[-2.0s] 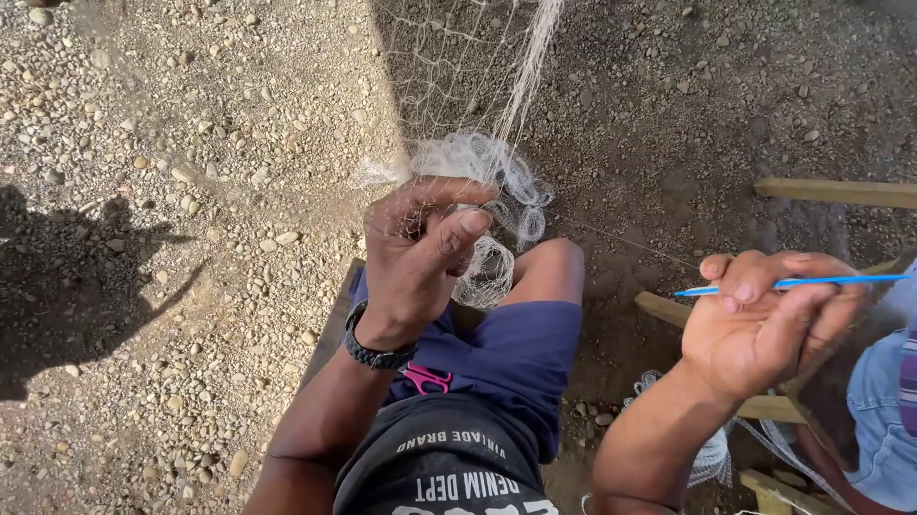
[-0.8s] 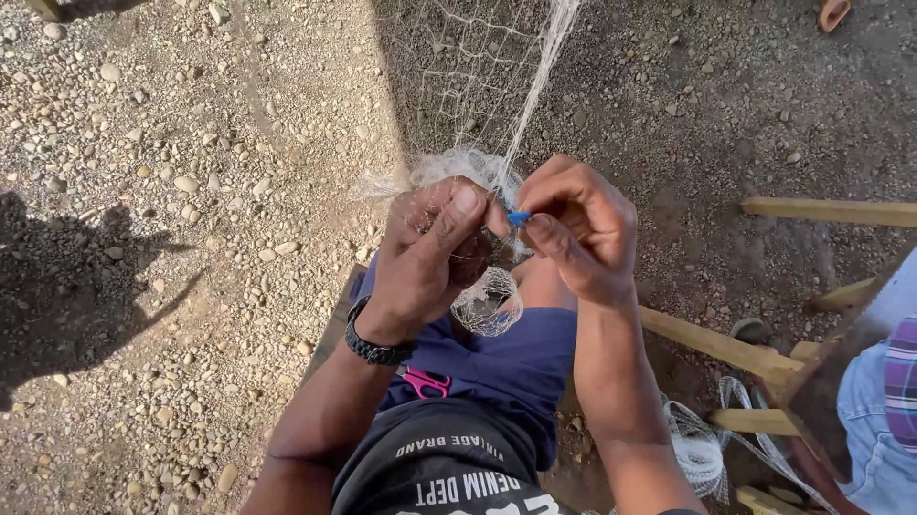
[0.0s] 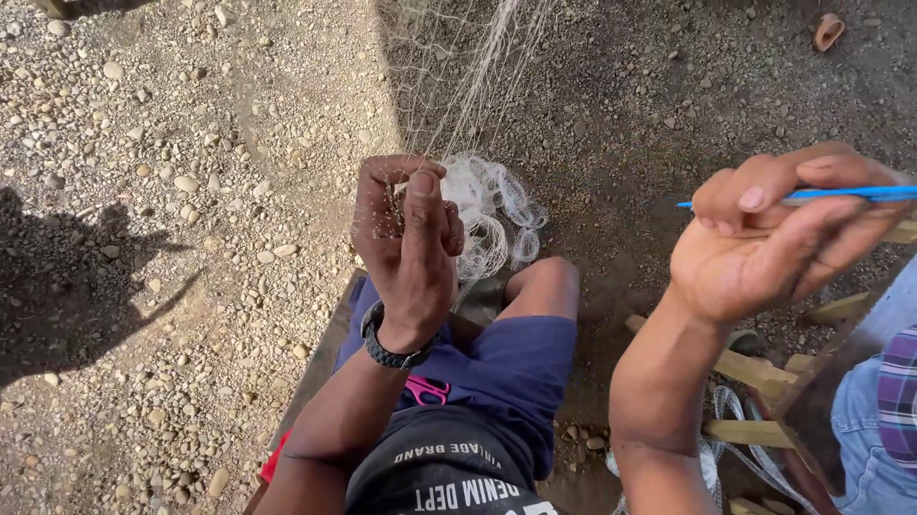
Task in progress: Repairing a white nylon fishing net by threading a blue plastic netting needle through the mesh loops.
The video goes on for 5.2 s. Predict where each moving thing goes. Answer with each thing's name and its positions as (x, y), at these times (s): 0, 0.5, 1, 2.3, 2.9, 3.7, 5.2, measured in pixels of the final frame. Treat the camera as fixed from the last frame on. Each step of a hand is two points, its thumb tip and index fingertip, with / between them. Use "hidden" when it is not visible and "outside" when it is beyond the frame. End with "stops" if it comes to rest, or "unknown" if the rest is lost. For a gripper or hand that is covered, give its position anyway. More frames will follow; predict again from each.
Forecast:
blue plastic netting needle: (810, 196) (582, 340) (598, 347) (602, 343) (592, 359) (584, 377) (588, 279)
white nylon fishing net: (456, 140) (482, 143) (505, 148) (476, 148) (482, 156) (498, 155) (490, 152)
left hand: (424, 181)/(434, 183) (464, 191)/(479, 186) (476, 200)/(488, 188) (452, 189)/(473, 190) (498, 201)/(509, 198) (496, 206)/(512, 209) (500, 218)/(508, 207)
right hand: (846, 200)/(814, 183) (551, 311)/(543, 290) (571, 315)/(561, 296) (576, 313)/(567, 299) (552, 333)/(553, 306) (555, 339)/(547, 321) (555, 257)/(545, 237)

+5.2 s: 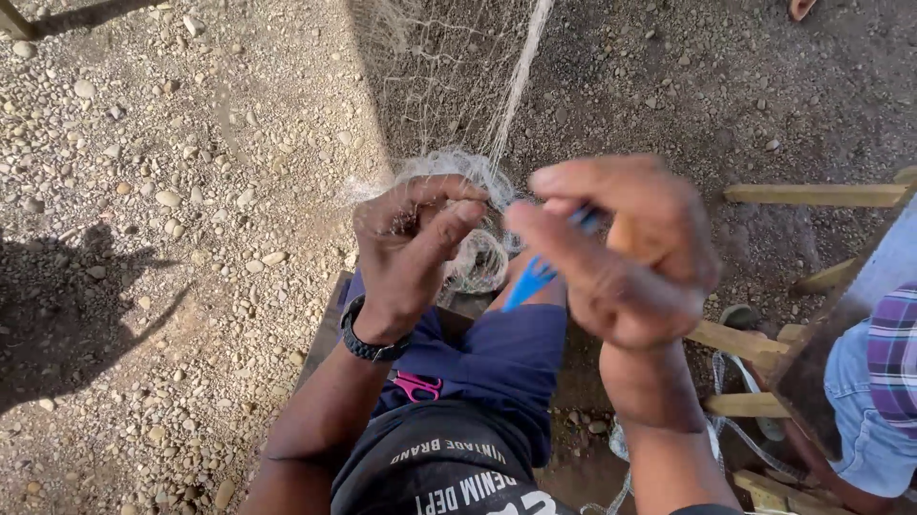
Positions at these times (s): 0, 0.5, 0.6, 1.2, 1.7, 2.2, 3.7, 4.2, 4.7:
blue plastic netting needle: (547, 263) (516, 186) (515, 192) (494, 189) (766, 262) (577, 358) (512, 258) (802, 232) (792, 256)
white nylon fishing net: (451, 143) (442, 142) (442, 144) (442, 141) (442, 137) (457, 145) (437, 155) stops
left hand: (468, 209)/(475, 197) (483, 216)/(488, 208) (489, 219)/(493, 209) (484, 203)/(488, 189) (479, 197)/(478, 179) (485, 204)/(492, 192) (481, 237)/(494, 187) (478, 238)/(499, 199) (478, 239)/(491, 195)
right hand: (515, 244)/(500, 224) (527, 160)/(508, 159) (515, 176)/(509, 163) (506, 218)/(499, 207) (754, 275)/(747, 216) (558, 312)/(527, 295) (504, 261)/(495, 225) (900, 260)/(871, 279) (877, 262)/(856, 271)

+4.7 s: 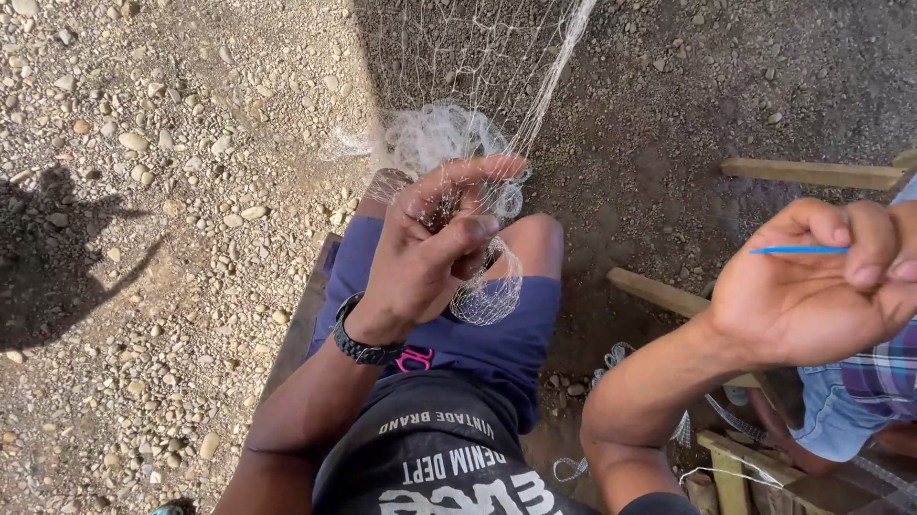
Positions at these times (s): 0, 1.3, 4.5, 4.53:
blue plastic netting needle: (831, 250) (622, 173) (471, 385) (490, 350)
left hand: (497, 217)/(515, 166) (476, 176)/(499, 180) (446, 188)/(449, 186) (434, 184)/(439, 183)
right hand: outside/(901, 273) (644, 194)/(606, 122) (497, 376)/(439, 329) (510, 332)/(462, 296)

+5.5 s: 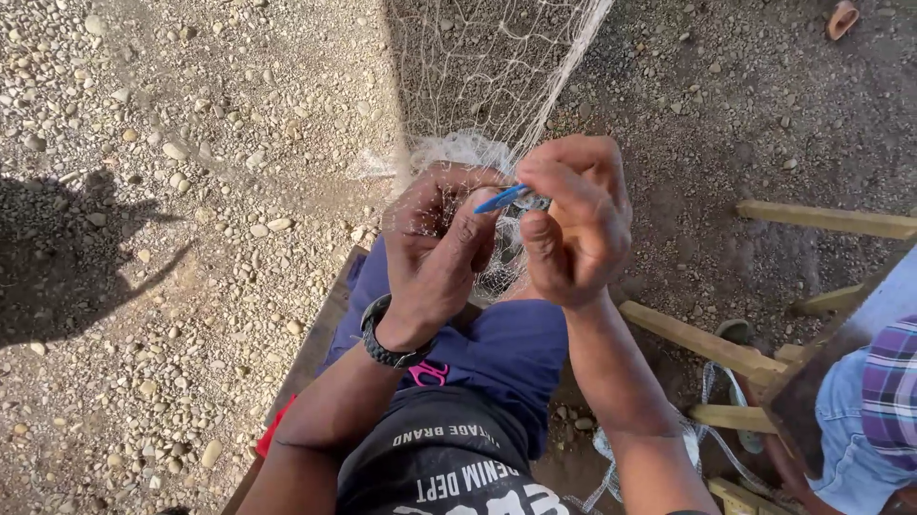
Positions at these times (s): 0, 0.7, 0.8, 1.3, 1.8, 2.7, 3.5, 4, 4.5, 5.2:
blue plastic netting needle: (513, 195) (820, 333) (827, 331) (764, 414) (830, 450) (699, 293) (579, 245) (565, 295) (560, 286) (536, 275)
white nylon fishing net: (466, 136) (476, 141) (474, 141) (484, 144) (522, 145) (456, 117) (478, 144) (509, 170) (496, 169) (507, 161)
left hand: (493, 194)/(502, 185) (513, 217)/(509, 194) (513, 218)/(508, 190) (519, 221)/(514, 199) (561, 220)/(564, 220) (411, 156)/(426, 136) (464, 176)/(511, 171) (403, 162)/(449, 162) (363, 162)/(403, 166) (478, 345)/(464, 238)
right hand: (525, 217)/(516, 170) outside/(805, 368) outside/(832, 387) (874, 501)/(850, 503) outside/(877, 499) (728, 298)/(698, 286) (562, 261)/(558, 207) (527, 293)/(528, 287) (524, 285)/(524, 280) (503, 273)/(509, 267)

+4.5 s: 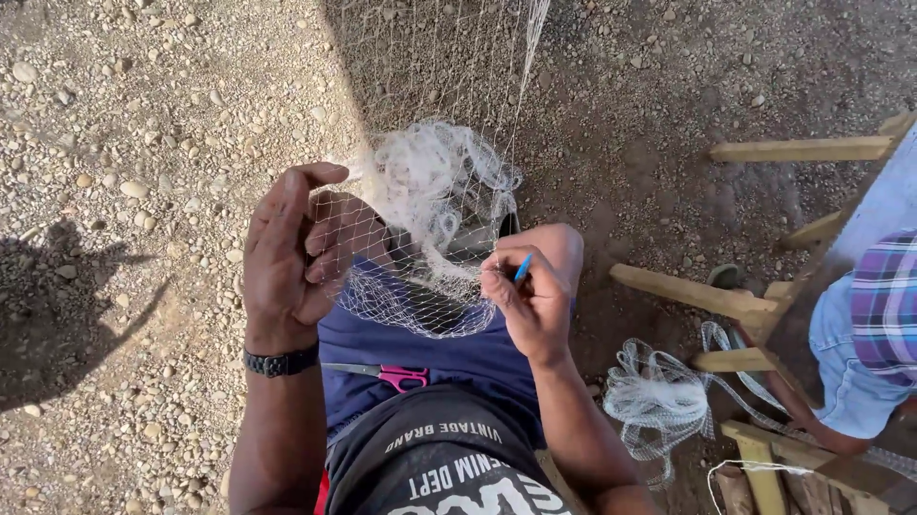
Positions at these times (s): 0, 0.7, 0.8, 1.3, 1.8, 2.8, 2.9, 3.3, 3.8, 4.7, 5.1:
blue plastic netting needle: (523, 269) (497, 261) (488, 259) (471, 266) (488, 321) (473, 302) (479, 303) (475, 322) (489, 312) (411, 271) (742, 441)
white nylon fishing net: (433, 160) (445, 149) (436, 154) (406, 149) (416, 204) (405, 216) (399, 215) (405, 218) (394, 226) (371, 218) (359, 225)
left hand: (288, 177)/(332, 174) (444, 344)/(416, 236) (466, 336)/(433, 226) (373, 192)/(399, 200) (425, 235)/(444, 211) (429, 259)/(421, 236) (430, 260)/(424, 238) (444, 267)/(434, 240) (430, 249)/(423, 237) (411, 279)/(407, 243) (382, 267)/(396, 220)
right hand: (485, 274)/(487, 268) (464, 265)/(470, 258) (455, 265)/(462, 258) (442, 274)/(450, 270) (450, 321)/(458, 311) (423, 297)/(427, 285) (432, 298)/(433, 289) (423, 318)/(431, 299) (513, 326)/(460, 269) (407, 289)/(394, 251) outside/(810, 442)

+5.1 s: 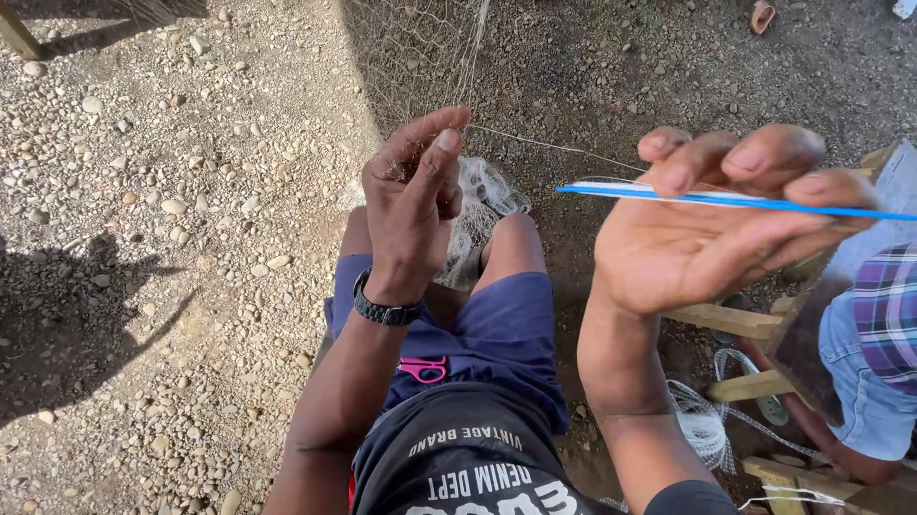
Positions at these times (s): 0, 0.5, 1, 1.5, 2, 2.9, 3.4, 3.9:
blue plastic netting needle: (738, 200) (795, 262) (527, 343) (601, 75) (497, 119) (490, 122) (746, 243) (538, 219)
white nylon fishing net: (437, 112) (423, 117) (454, 126) (451, 118) (427, 115) (439, 114) (446, 112) (458, 144)
left hand: (453, 142)/(463, 115) (461, 154)/(457, 134) (493, 163)/(482, 141) (459, 149)/(460, 140) (462, 156)/(462, 148) (491, 151)/(487, 140) (489, 142)/(491, 129) (493, 170)/(495, 157)
right hand: (805, 220)/(786, 192) (837, 276)/(822, 252) (537, 337)/(493, 312) (596, 82)/(567, 63) (496, 125)/(485, 106) (494, 147)/(490, 126) (785, 264)/(764, 216) (524, 221)/(499, 203)

